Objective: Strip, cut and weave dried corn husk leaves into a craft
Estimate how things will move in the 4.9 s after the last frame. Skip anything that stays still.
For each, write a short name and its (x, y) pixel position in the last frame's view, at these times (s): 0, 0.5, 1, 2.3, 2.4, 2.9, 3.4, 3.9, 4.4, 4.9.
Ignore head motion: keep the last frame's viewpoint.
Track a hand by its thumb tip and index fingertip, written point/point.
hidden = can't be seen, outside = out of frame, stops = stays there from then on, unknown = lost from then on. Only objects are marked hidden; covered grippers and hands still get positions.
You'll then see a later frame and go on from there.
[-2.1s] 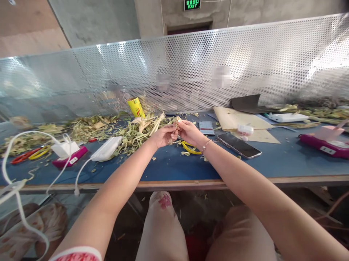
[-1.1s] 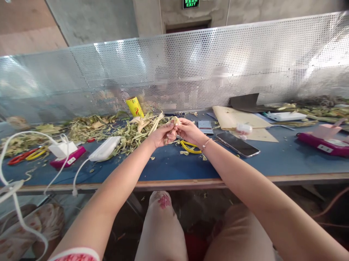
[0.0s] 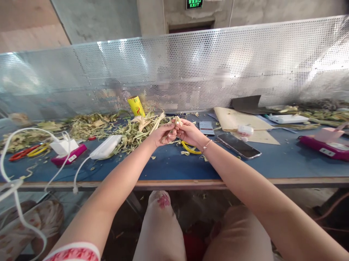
small twisted corn husk piece: (177, 122) (179, 125) (180, 119) (140, 121) (139, 120) (138, 120) (138, 120) (138, 120) hidden hidden
long pale corn husk leaf: (158, 123) (158, 123) (158, 123) (158, 123) (158, 123) (158, 121) (172, 125) (192, 131) (184, 140) (185, 140)
left hand: (176, 125)/(176, 128) (178, 130)/(176, 132) (179, 127)/(178, 132) (148, 121)/(144, 118) (149, 122)/(146, 118) (159, 131)/(160, 126) unknown
right hand: (176, 124)/(175, 124) (176, 128)/(175, 126) (180, 117)/(177, 117) (182, 118)/(181, 120) (182, 118)/(181, 120) (184, 117)/(183, 119) (183, 118)/(183, 120) (186, 120)/(184, 122) (172, 132)/(178, 134) (174, 130)/(177, 133)

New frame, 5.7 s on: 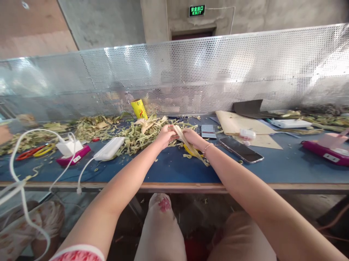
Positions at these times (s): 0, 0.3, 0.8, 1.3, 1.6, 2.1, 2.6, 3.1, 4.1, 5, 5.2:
long pale corn husk leaf: (187, 143) (188, 143) (188, 144) (186, 144) (186, 142) (186, 138) (181, 141) (179, 138) (172, 139) stops
left hand: (176, 134)/(174, 127) (181, 128)/(175, 129) (181, 130)/(176, 131) (179, 129)/(178, 129) (179, 129)/(177, 128) (177, 128)/(174, 128) (177, 127)/(174, 127) (173, 123)/(171, 126) (168, 121)/(167, 129) (166, 120)/(166, 129) (166, 119)/(165, 130)
right hand: (181, 135)/(181, 136) (180, 131)/(184, 135) (178, 133)/(186, 136) (180, 129)/(184, 134) (182, 127)/(185, 133) (182, 125)/(183, 129) (181, 128)/(182, 128) (183, 125)/(184, 127) (179, 127)/(181, 132) (181, 124)/(182, 125) (180, 125)/(182, 126)

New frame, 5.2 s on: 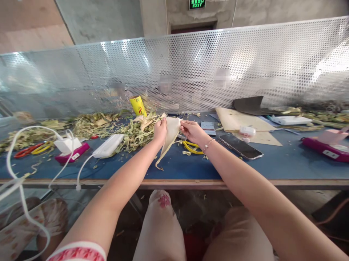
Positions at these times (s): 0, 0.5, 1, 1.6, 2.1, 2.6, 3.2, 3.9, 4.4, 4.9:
long pale corn husk leaf: (171, 136) (171, 136) (170, 124) (168, 126) (166, 126) (168, 132) (169, 134) (169, 134) (172, 136) (172, 137)
scissors with yellow and red handles: (191, 146) (191, 146) (191, 146) (191, 146) (193, 145) (197, 142) (202, 136) (206, 133) stops
left hand: (165, 116)/(164, 127) (172, 118)/(172, 125) (165, 113)/(166, 120) (164, 115)/(166, 120) (163, 118)/(163, 120) (165, 127)/(167, 128) (168, 129)/(168, 132) (169, 129)/(168, 131) (172, 130)/(173, 131) (174, 129)/(174, 133)
right hand: (180, 122)/(181, 124) (182, 121)/(183, 123) (177, 123)/(178, 125) (178, 127)/(181, 126) (192, 147)/(191, 138) unknown

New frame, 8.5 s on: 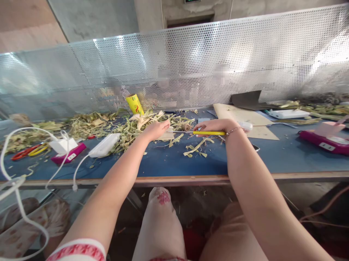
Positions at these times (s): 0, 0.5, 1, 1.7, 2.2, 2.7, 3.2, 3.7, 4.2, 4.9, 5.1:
long pale corn husk leaf: (166, 135) (167, 135) (163, 134) (161, 134) (164, 134) (165, 134) (165, 134) (164, 135) (158, 119) (170, 126) (169, 126)
scissors with yellow and red handles: (201, 133) (202, 133) (204, 131) (197, 134) (198, 135) (198, 135) (199, 135) (201, 135) (198, 136) (195, 138) (195, 138)
left hand: (168, 127)/(168, 128) (169, 127)/(168, 128) (164, 125)/(164, 127) (161, 125)/(161, 126) (165, 126)/(165, 128) (167, 126)/(167, 127) (167, 126)/(167, 128) (166, 126)/(167, 127) (152, 110)/(154, 112) (173, 119)/(171, 119) (171, 117)/(170, 117)

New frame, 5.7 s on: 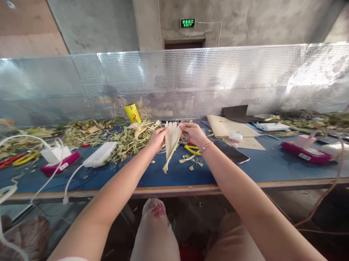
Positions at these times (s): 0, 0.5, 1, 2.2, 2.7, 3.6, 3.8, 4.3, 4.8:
long pale corn husk leaf: (171, 141) (169, 141) (169, 147) (166, 140) (168, 133) (174, 142) (173, 138) (175, 139) (175, 140)
left hand: (169, 128)/(169, 131) (165, 127)/(166, 134) (172, 133)/(170, 132) (164, 126)/(163, 129) (164, 127)/(161, 130) (170, 128)/(169, 132) (165, 126)/(163, 132) (172, 128)/(169, 130) (172, 129)/(171, 133)
right hand: (177, 126)/(180, 126) (175, 127)/(177, 127) (171, 131)/(173, 130) (167, 133)/(170, 134) (176, 124)/(177, 126) (172, 130)/(175, 133) (174, 126)/(175, 128) stops

